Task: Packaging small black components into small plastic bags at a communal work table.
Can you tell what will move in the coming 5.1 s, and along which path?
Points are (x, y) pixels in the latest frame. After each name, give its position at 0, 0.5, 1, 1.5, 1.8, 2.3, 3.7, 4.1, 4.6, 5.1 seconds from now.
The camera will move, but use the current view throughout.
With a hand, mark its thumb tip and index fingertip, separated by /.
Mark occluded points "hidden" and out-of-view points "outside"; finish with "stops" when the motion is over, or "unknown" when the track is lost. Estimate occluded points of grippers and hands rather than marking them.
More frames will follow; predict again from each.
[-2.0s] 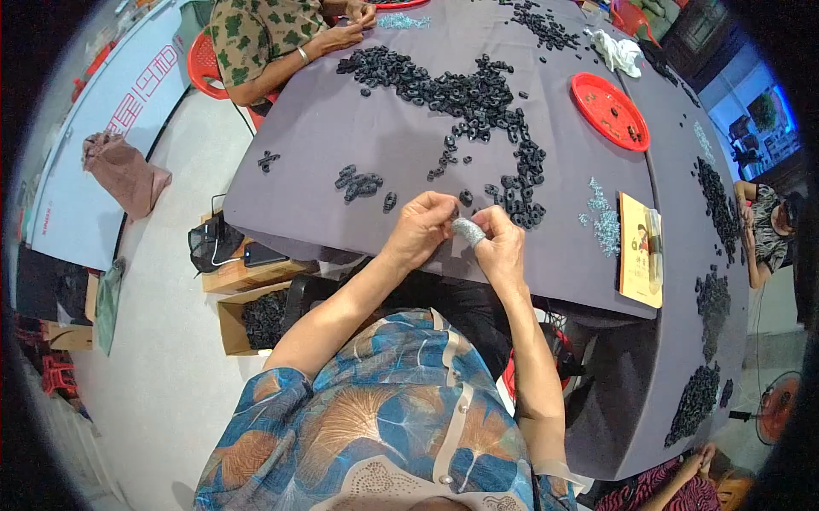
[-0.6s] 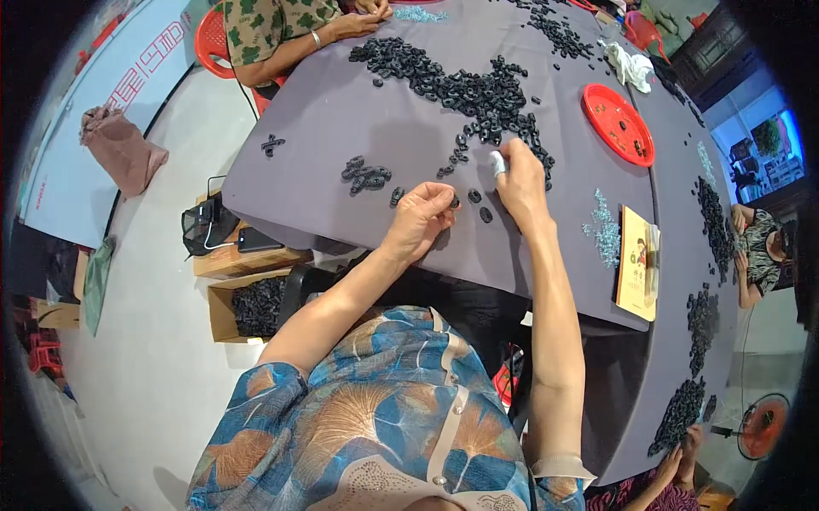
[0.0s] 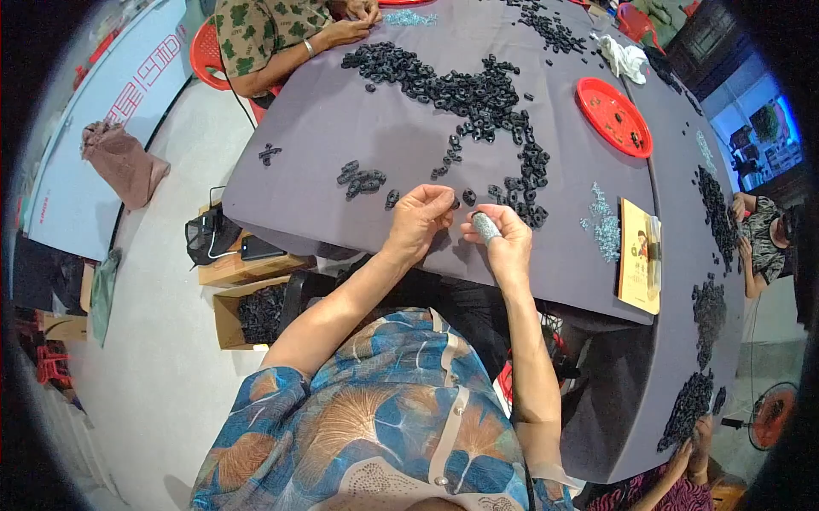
left hand: (448, 193)/(450, 192) (453, 195)/(454, 195) (457, 196)/(457, 197) (456, 202)/(459, 197) (457, 203)/(460, 199) (459, 207)/(459, 203) (456, 205)/(453, 189) (457, 203)/(462, 197) (455, 209)/(458, 198) (433, 210)/(437, 204)
right hand: (478, 217)/(474, 206) (470, 221)/(467, 202) (470, 221)/(463, 222) (471, 225)/(461, 224) (472, 227)/(463, 225) (473, 227)/(468, 224) (457, 224)/(463, 208) (452, 228)/(461, 210) (450, 229)/(459, 206) (585, 218)/(585, 211)

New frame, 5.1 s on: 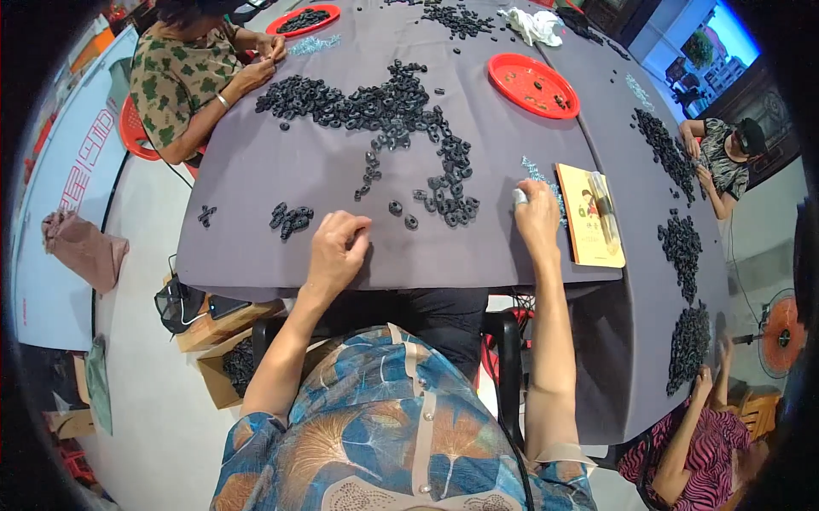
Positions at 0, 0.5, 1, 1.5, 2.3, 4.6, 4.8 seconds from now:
left hand: (364, 231)/(366, 225) (345, 233)/(347, 226) (341, 236)/(344, 226) (342, 233)/(343, 225) (344, 231)/(344, 222) (512, 197)/(512, 196) (510, 196)/(511, 194)
right hand: (521, 195)/(520, 188) (530, 210)/(519, 194) (535, 212)/(522, 196) (539, 212)/(530, 195) (523, 201)/(515, 190) (523, 191)/(527, 190) (521, 192)/(527, 194)

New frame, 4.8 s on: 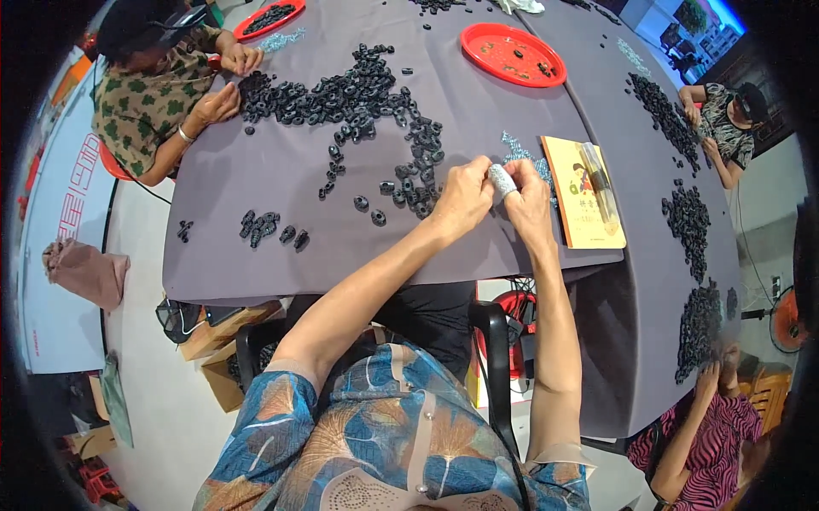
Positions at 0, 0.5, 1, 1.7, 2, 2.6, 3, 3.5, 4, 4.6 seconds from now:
small black oval plastic part: (361, 203) (361, 203) (361, 203) (361, 203) (361, 203) (372, 211) (380, 216) (376, 217) (376, 217) (338, 223)
tiny light blue spring: hidden (498, 171) (485, 183) hidden hidden hidden hidden (383, 223) hidden hidden
left hand: (489, 177)/(490, 175) (493, 175)/(494, 182) (478, 185)/(482, 194) (326, 212)/(323, 205) (302, 217)/(300, 210) (363, 207)/(364, 198) (377, 212)/(381, 202) (372, 209)/(378, 204) (373, 211)/(377, 211) (331, 221)/(337, 216)
right hand: (500, 172)/(508, 174) (506, 180)/(503, 174) (499, 191)/(491, 177) (424, 195)/(421, 199) (419, 204)/(416, 202) (412, 209)/(413, 206) (412, 212)/(411, 205) (401, 227)/(397, 219) (399, 228)/(392, 220) (356, 190)/(341, 182)

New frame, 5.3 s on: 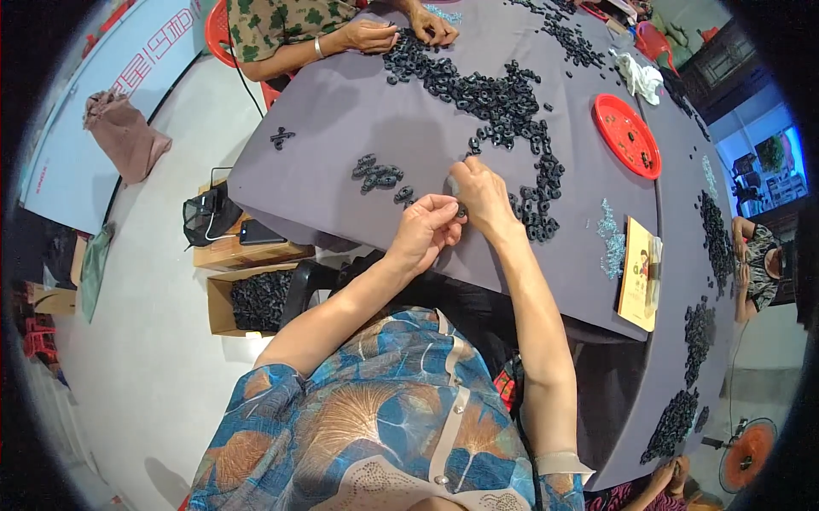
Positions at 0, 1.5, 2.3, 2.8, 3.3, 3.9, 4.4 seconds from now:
small black oval plastic part: (461, 211) (476, 214) (473, 216) (471, 216) (470, 215) (474, 226) (474, 225)
left hand: (451, 203)/(455, 202) (472, 207)/(473, 205) (470, 210)/(471, 208) (468, 212)/(467, 211) (467, 210)/(467, 206) (470, 220)/(470, 207) (468, 220)/(471, 208)
right hand: (464, 185)/(460, 173) (488, 229)/(489, 214) (484, 236)/(477, 232) (481, 232)/(478, 229) (475, 231)/(476, 231) (465, 238)/(473, 215) (472, 234)/(475, 218)

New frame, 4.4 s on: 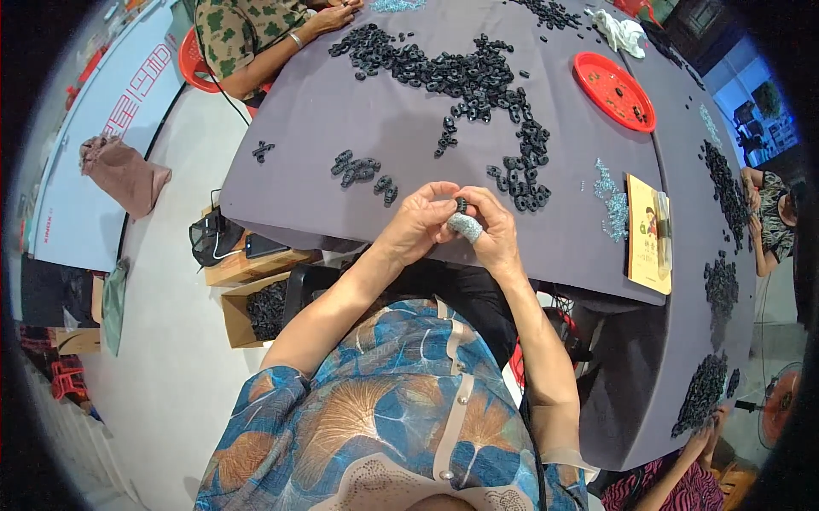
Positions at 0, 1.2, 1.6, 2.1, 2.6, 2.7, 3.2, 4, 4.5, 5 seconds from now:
small black oval plastic part: (461, 204) hidden hidden (386, 188) stops
small black oval plastic part: hidden (489, 203) (489, 203) (489, 203) (489, 200) (487, 201) (478, 192) (476, 187) (466, 189) (474, 195)
tiny light blue spring: hidden hidden hidden hidden hidden hidden (496, 193) (479, 196) hidden hidden
left hand: (451, 200)/(456, 188) (412, 192)/(411, 178) (395, 189)/(395, 174) (482, 209)/(485, 195) (487, 207)/(487, 196) (488, 208)/(488, 196) (480, 201)/(479, 188) (470, 184)/(473, 178) (465, 186)/(473, 177) (469, 187)/(474, 188)
right hand: (459, 214)/(459, 197) (585, 189)/(586, 184) (581, 197)/(584, 188) (571, 203)/(574, 193) (569, 202)/(572, 191) (571, 203)/(574, 191) (510, 206)/(508, 191) (497, 215)/(490, 194) stops

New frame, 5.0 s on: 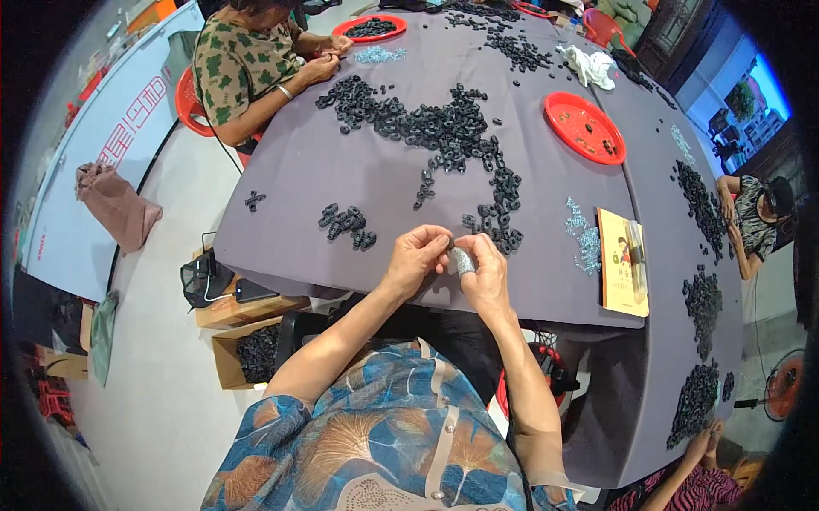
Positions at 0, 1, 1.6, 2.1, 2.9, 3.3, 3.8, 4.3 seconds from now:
small black oval plastic part: (449, 243) (434, 252) (414, 237) (419, 236) (442, 242) stops
small black plastic insert: (417, 204) (417, 204) hidden hidden (444, 247) stops
left hand: (445, 236)/(450, 236) (432, 243)/(443, 245) (405, 230)/(415, 226) (413, 228)/(416, 227) (438, 237)/(442, 233) (436, 237)/(439, 231) (435, 242)/(438, 237) (436, 245)/(438, 240)
right hand: (469, 260)/(461, 243) (445, 262)/(446, 253) (430, 208)/(420, 197) (450, 240)/(449, 236) (454, 256)/(450, 246) (455, 257)/(448, 256) (453, 264)/(446, 262) (453, 264)/(447, 261)

